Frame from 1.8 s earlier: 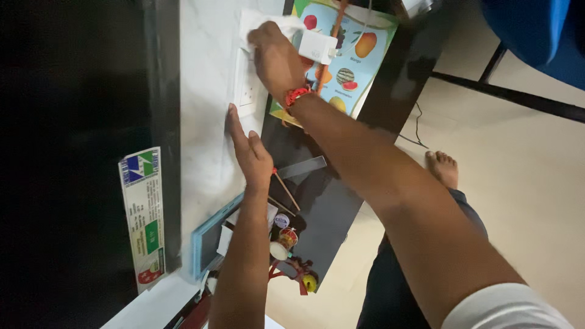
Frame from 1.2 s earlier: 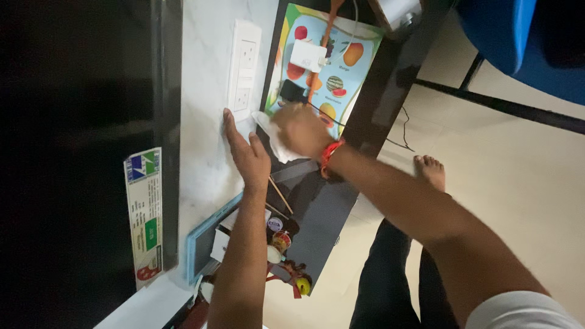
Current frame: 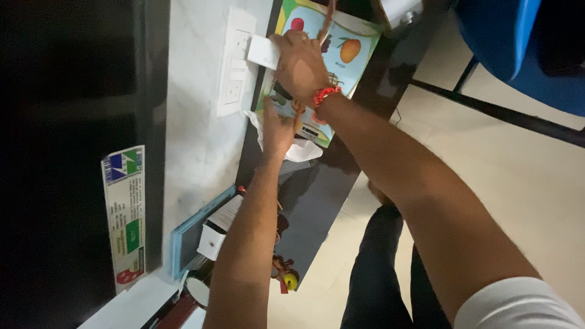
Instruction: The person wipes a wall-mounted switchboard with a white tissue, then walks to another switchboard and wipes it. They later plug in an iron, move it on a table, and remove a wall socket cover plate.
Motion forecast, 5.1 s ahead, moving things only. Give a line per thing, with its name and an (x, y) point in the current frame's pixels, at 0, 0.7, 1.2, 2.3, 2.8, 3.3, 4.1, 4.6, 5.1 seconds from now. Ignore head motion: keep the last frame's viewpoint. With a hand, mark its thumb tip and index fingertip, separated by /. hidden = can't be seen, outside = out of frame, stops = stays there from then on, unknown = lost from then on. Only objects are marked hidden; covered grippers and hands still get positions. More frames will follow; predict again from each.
white charger adapter: (264, 52) (255, 49) (253, 47) (256, 51) stops
black charger with cable: (282, 90) (282, 90) (282, 90) (282, 90) (282, 90) (285, 91) (260, 103) (249, 99) (247, 96)
left hand: (291, 117)/(273, 95) (305, 110)/(274, 92) (303, 110)/(278, 93) (294, 120)/(281, 103) (298, 122)/(282, 101) (295, 120)/(272, 97) (282, 136)/(272, 116) (283, 138)/(273, 116) (289, 138)/(283, 115)
right hand: (280, 71)/(274, 38) (271, 68)/(262, 33) (265, 71)/(262, 35) (247, 104)/(243, 74) (250, 107)/(241, 83) (293, 118)/(295, 91) (266, 124)/(269, 98) (258, 120)/(261, 96) (254, 115)/(256, 93)

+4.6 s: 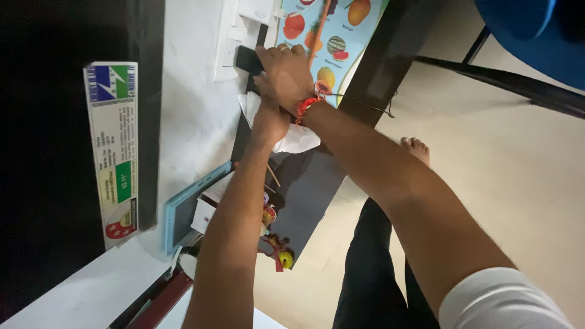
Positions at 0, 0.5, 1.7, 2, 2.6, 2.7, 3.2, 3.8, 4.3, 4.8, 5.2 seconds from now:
white tissue: (291, 136) (291, 136) (291, 136) (291, 136) (291, 136) (291, 136) (291, 136) (290, 151) (469, 328) outside outside
left hand: (284, 105)/(274, 80) (291, 105)/(285, 79) (296, 110)/(294, 97) (294, 111)/(291, 100) (274, 96)/(286, 95) (274, 96)/(286, 94) (286, 126)/(282, 110) (268, 149)/(270, 137) (391, 232)/(386, 192) outside/(556, 318) outside
right hand: (258, 81)/(262, 54) (254, 77)/(256, 51) (230, 71)/(235, 43) (224, 86)/(227, 60) (227, 78)/(236, 36) (224, 74)/(235, 30) (245, 82)/(250, 48) (342, 166)/(350, 130) (403, 242)/(392, 216) outside outside

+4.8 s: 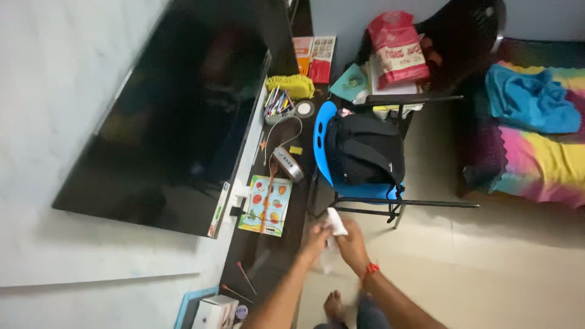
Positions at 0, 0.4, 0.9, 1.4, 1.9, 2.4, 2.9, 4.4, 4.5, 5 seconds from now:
white tissue: (334, 224) (432, 280) outside outside hidden hidden hidden hidden hidden hidden
left hand: (331, 228)/(333, 222) (419, 272)/(421, 265) outside outside unknown
right hand: (337, 233)/(335, 223) (435, 291)/(435, 280) outside outside unknown

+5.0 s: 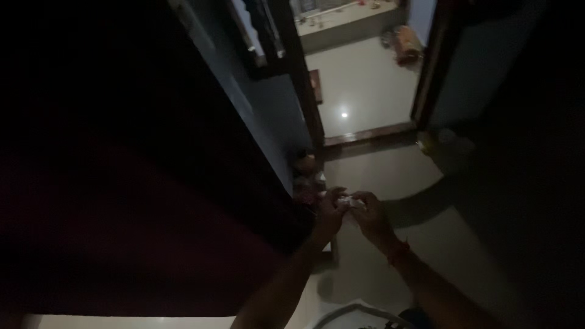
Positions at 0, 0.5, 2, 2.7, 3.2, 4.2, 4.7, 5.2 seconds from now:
white tissue: (349, 202) (315, 180) (238, 130) (246, 93) (268, 104) (269, 100) (269, 105) (250, 96)
left hand: (346, 205)/(344, 193) (308, 175)/(301, 170) (229, 128)/(206, 125) (239, 89)/(219, 81) (261, 100)/(237, 95) (262, 95)/(242, 92) (261, 102)/(241, 97) (250, 96)/(230, 90)
right hand: (352, 209)/(353, 198) (323, 145)/(317, 143) (196, 82)/(185, 62) (224, 72)/(211, 63) (215, 53)/(197, 25) (194, 17)/(195, 19) (184, 7)/(192, 21) (187, 13)/(194, 20)

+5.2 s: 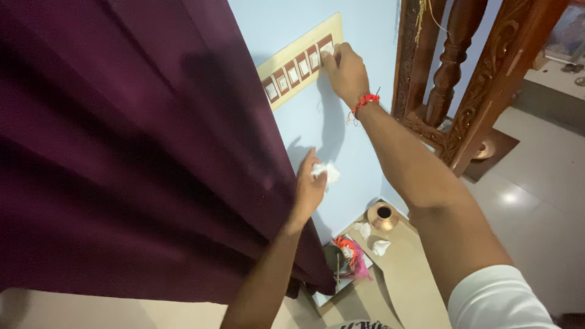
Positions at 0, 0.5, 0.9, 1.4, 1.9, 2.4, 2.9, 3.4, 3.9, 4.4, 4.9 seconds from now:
white tissue: (325, 174) (309, 147) (309, 152) (304, 150) (265, 71) (307, 32) (340, 14) (356, 41) (288, 110) (270, 124) (248, 82)
left hand: (325, 174)/(313, 151) (305, 143)/(296, 135) (304, 150)/(297, 141) (298, 146)/(294, 140) (274, 137)/(250, 109) (279, 133)/(254, 102) (282, 133)/(256, 102) (283, 134)/(256, 102) (274, 138)/(249, 101) (263, 140)/(237, 109) (263, 141)/(241, 109)
right hand: (326, 53)/(334, 61) (313, 123)/(311, 114) (316, 95)/(314, 56) (305, 150)/(300, 135) (284, 89)/(271, 72) (318, 42)/(312, 24) (351, 9)/outside (363, 41)/(365, 36) (295, 114)/(296, 102) (280, 123)/(280, 111) (269, 86)/(254, 76)

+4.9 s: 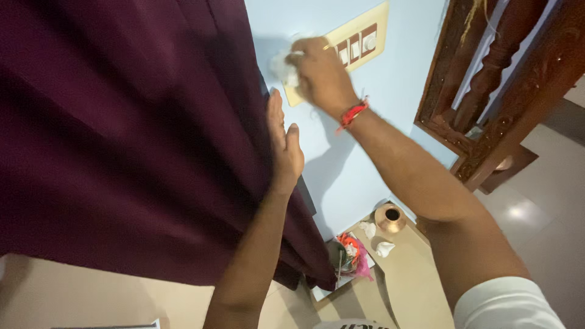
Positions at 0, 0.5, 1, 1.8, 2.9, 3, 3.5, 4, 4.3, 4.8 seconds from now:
white tissue: (285, 68) (331, 30) (375, 9) (386, 16) (302, 107) (313, 107) (349, 65) (341, 37) stops
left hand: (294, 131)/(274, 96) (298, 126)/(283, 91) (304, 124)/(287, 91) (310, 118)/(287, 85) (305, 114)/(286, 85) (305, 119)/(289, 92) (301, 129)/(300, 102) (293, 123)/(285, 86) (293, 120)/(282, 87) (315, 116)/(289, 86)
right hand: (306, 74)/(292, 62) (349, 30)/(344, 19) (380, 2)/(379, 13) (404, 2)/(402, 0) (318, 114)/(314, 106) (325, 108)/(325, 101) (352, 82)/(355, 65) (344, 51)/(342, 36) (347, 53)/(347, 46) (355, 56)/(345, 45)

